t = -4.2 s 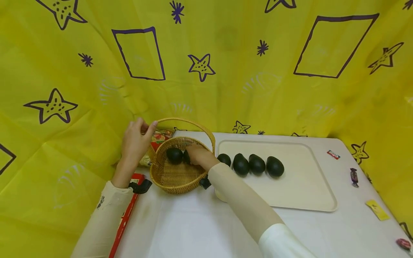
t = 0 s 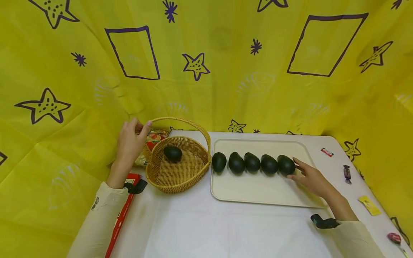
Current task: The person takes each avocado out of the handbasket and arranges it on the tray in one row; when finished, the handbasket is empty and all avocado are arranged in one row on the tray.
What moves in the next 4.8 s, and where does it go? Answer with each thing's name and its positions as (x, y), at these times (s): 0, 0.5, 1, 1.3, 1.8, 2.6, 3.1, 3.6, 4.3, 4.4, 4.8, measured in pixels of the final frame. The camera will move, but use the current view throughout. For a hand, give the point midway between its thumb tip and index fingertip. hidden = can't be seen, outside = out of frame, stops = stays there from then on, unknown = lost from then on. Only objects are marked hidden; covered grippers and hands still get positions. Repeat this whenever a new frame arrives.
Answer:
right hand: (294, 167) (292, 165) (251, 159) (216, 163) (177, 162) (171, 149) (175, 154) (172, 155) stops

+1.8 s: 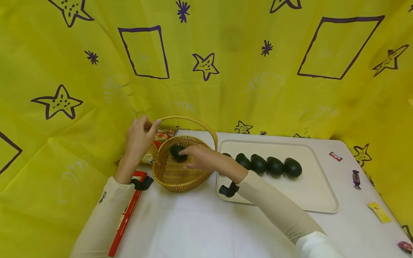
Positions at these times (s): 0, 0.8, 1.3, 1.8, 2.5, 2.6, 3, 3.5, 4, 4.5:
dark green avocado: (178, 153) (178, 152) (177, 152) (175, 152) (175, 153) (175, 153) (175, 153) (174, 150) (179, 152) (201, 161)
right hand: (185, 161) (178, 148) (182, 153) (179, 154) (181, 156) (181, 156) (179, 156) (176, 153) (181, 152) (207, 161)

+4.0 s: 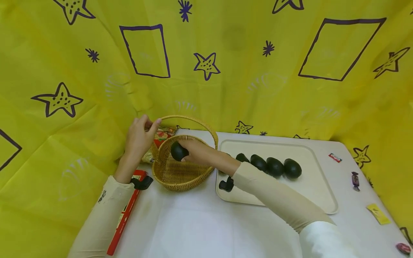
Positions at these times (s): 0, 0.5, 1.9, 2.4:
dark green avocado: (179, 151) (201, 160) (312, 162) (311, 167)
right hand: (181, 152) (207, 161) (319, 163) (317, 167)

